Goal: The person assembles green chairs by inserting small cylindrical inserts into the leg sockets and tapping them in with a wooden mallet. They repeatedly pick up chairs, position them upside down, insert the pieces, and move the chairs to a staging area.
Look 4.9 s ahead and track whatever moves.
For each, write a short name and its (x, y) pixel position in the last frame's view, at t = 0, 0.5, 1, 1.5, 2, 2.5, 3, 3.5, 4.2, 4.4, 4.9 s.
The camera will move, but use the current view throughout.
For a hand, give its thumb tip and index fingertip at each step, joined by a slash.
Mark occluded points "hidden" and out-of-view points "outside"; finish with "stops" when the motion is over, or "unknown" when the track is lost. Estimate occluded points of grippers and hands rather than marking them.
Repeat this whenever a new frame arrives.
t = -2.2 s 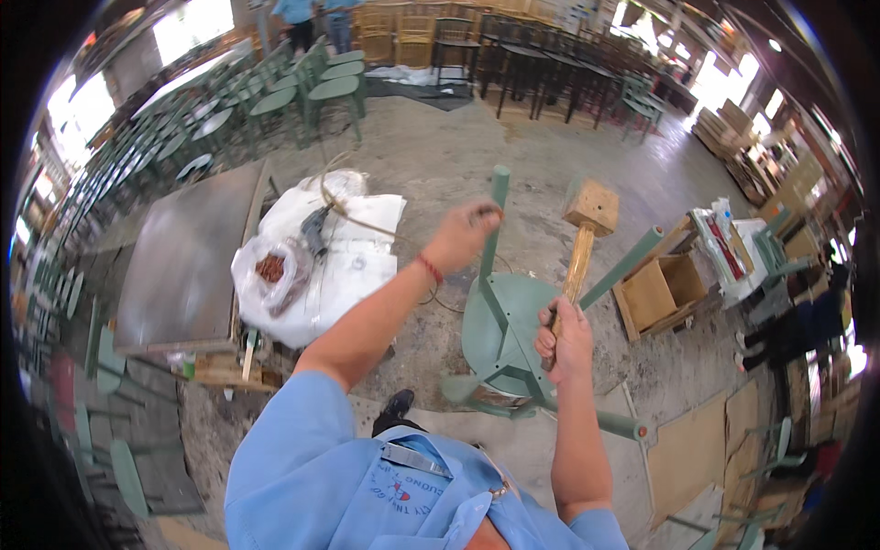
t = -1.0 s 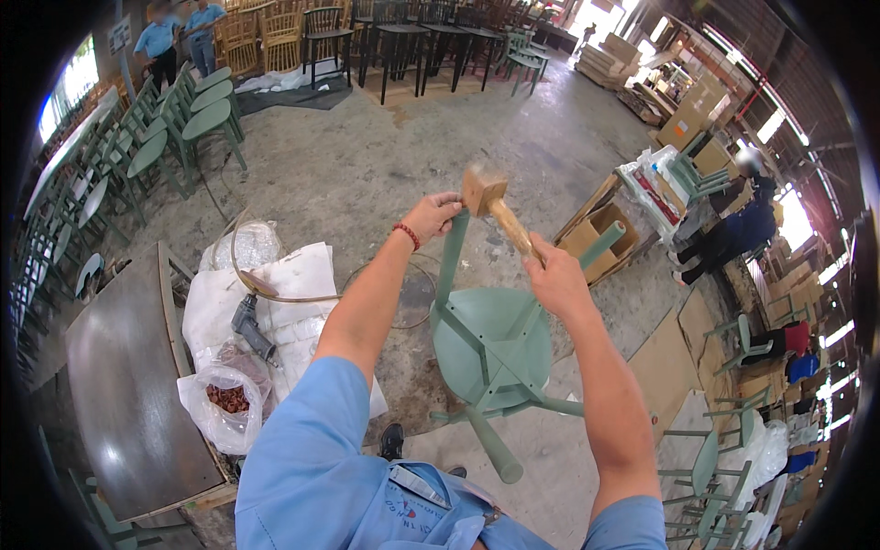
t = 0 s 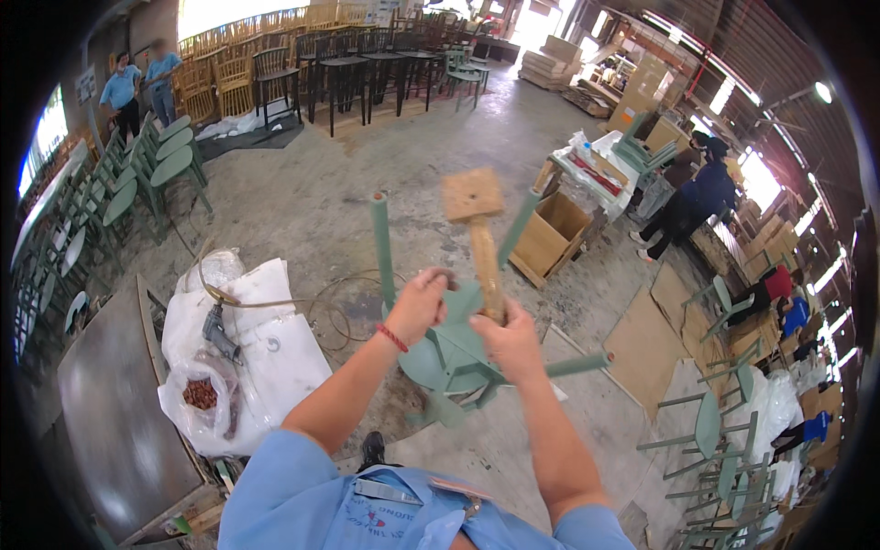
wooden mallet: (478, 231) (473, 351) (417, 419) (524, 401) (498, 428) (750, 435) (524, 467) (268, 364) hidden hidden hidden
green wooden chair: (451, 346) (451, 346) (451, 346) (451, 346) (451, 346) (451, 346) (451, 346) (451, 346) (447, 339) (447, 331) (476, 328)
left hand: (430, 275)/(441, 278) (495, 423)/(503, 424) (471, 456)/(478, 465) (437, 407)/(443, 397) (435, 409)/(440, 395) (445, 420)/(428, 391) (326, 409)/(325, 406) (188, 398)/(187, 396) (502, 426)/(489, 402) (531, 379)/(514, 352) (557, 291)/(553, 285)
right hand: (473, 320)/(477, 309) (513, 439)/(514, 418) (487, 468)/(487, 447) (530, 474)/(526, 456) (536, 482)/(539, 452) (632, 489)/(640, 452) (550, 492)/(547, 479) (280, 405)/(282, 402) (567, 492)/(565, 491) (570, 484)/(565, 485) (597, 464)/(590, 473)

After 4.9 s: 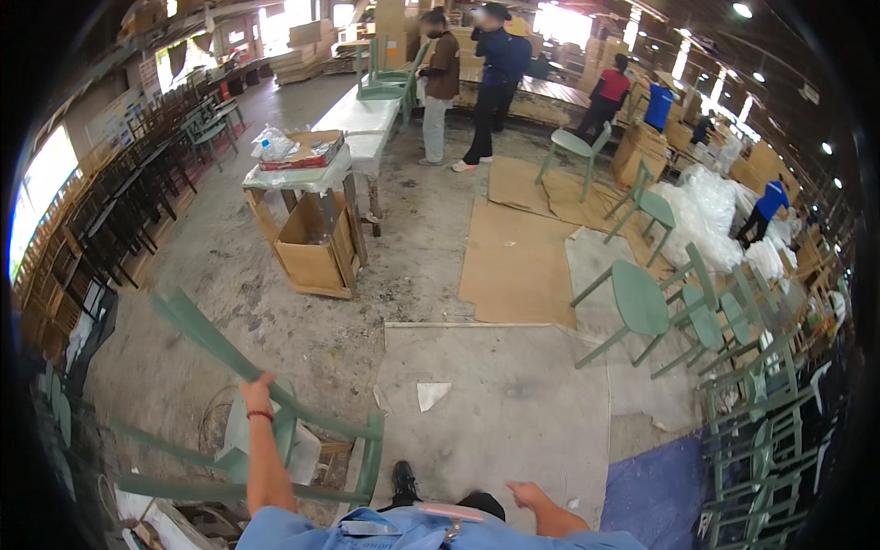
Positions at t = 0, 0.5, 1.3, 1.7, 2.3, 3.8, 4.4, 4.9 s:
green wooden chair: (268, 429) (411, 323) hidden hidden hidden hidden hidden hidden
left hand: (274, 373)/(266, 369) (326, 280)/(332, 282) outside outside unknown
right hand: (502, 483)/(504, 490) (598, 274)/(559, 260) (447, 366)/(433, 344) outside outside unknown

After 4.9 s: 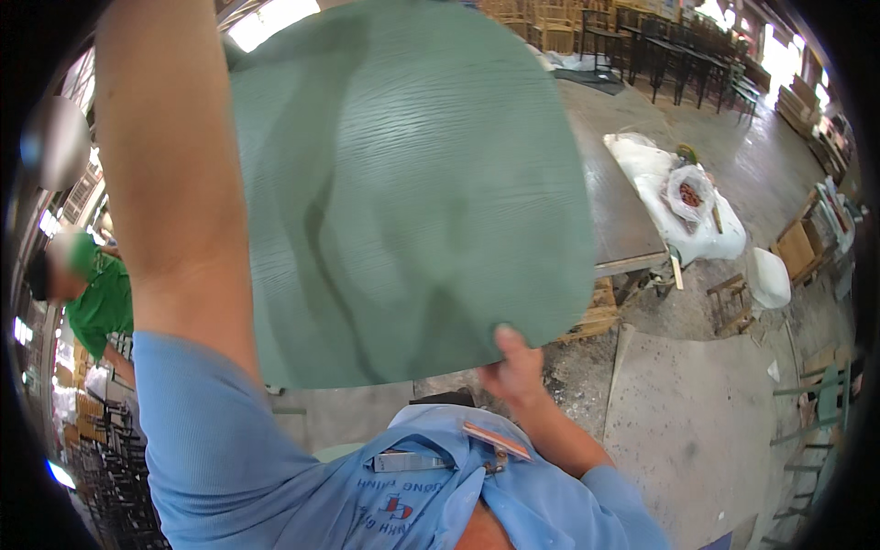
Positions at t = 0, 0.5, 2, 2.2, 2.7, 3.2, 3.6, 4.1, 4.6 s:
green wooden chair: (406, 199) (523, 137) (506, 78) (506, 70) (614, 114) (762, 279) (780, 320) (807, 236) (784, 248)
right hand: (496, 329)/(489, 296) (635, 205)/(631, 184) (607, 79)/(599, 83) (606, 78)/(597, 78) unknown

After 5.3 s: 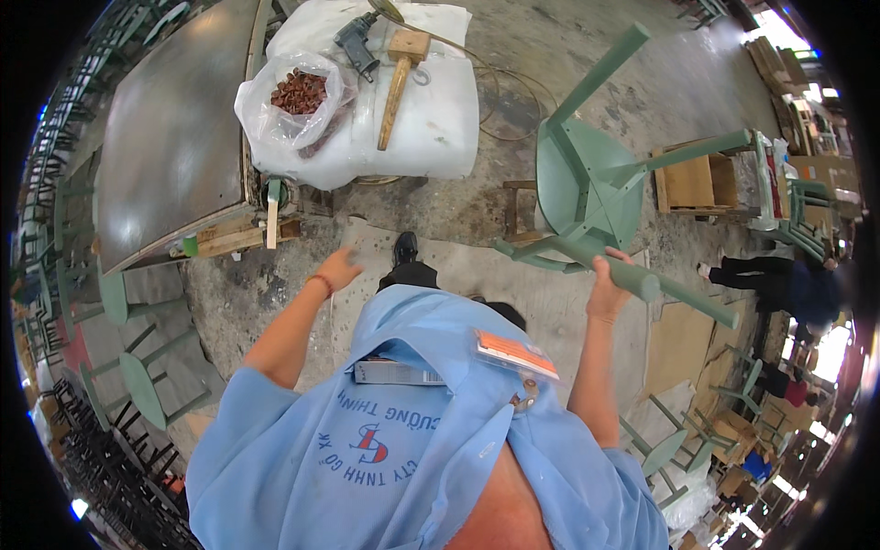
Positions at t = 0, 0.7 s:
green wooden chair: (591, 186) (561, 169)
left hand: (367, 268)/(360, 249) (285, 199)/(291, 204)
right hand: (597, 259)/(611, 250) (627, 237)/(638, 223)

